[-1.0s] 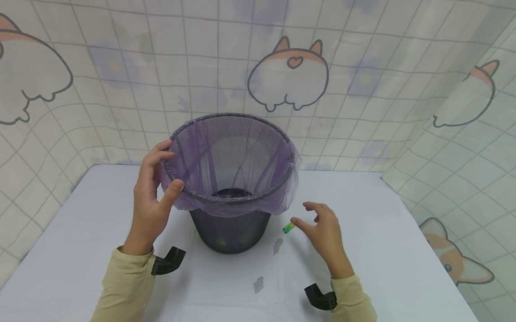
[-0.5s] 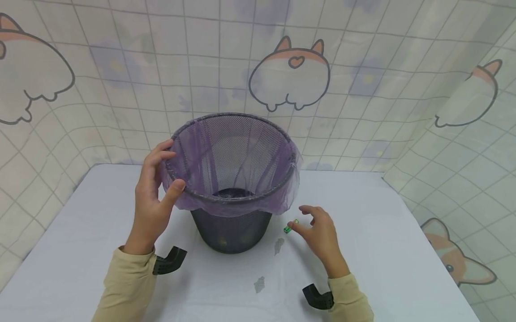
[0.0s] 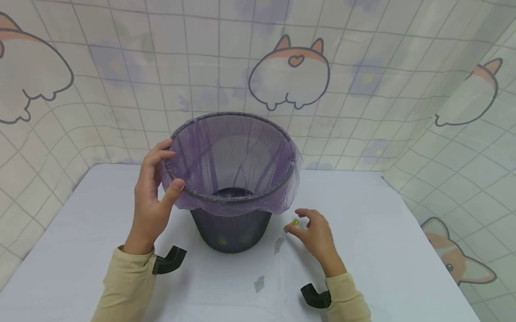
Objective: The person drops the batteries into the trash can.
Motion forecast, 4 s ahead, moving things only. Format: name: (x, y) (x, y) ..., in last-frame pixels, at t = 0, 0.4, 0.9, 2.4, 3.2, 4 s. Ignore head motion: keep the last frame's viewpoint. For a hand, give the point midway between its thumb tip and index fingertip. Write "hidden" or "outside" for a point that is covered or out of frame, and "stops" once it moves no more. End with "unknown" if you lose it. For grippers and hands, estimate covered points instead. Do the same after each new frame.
small green battery: (292, 225) (292, 224) (293, 224) (294, 219) (298, 213) (303, 208)
right hand: (289, 217) (288, 218) (288, 220) (291, 216) (293, 210) (299, 206)

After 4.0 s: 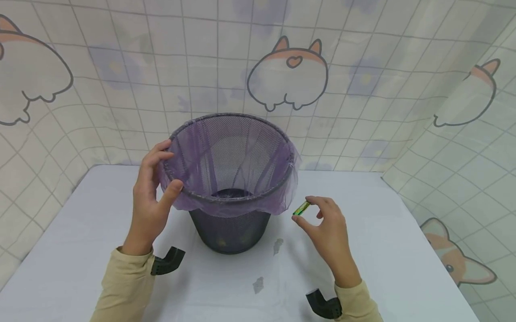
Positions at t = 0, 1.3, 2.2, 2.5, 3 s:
small green battery: (302, 208) (307, 196) (292, 163) (279, 160) hidden
right hand: (298, 207) (304, 195) (288, 164) (276, 162) unknown

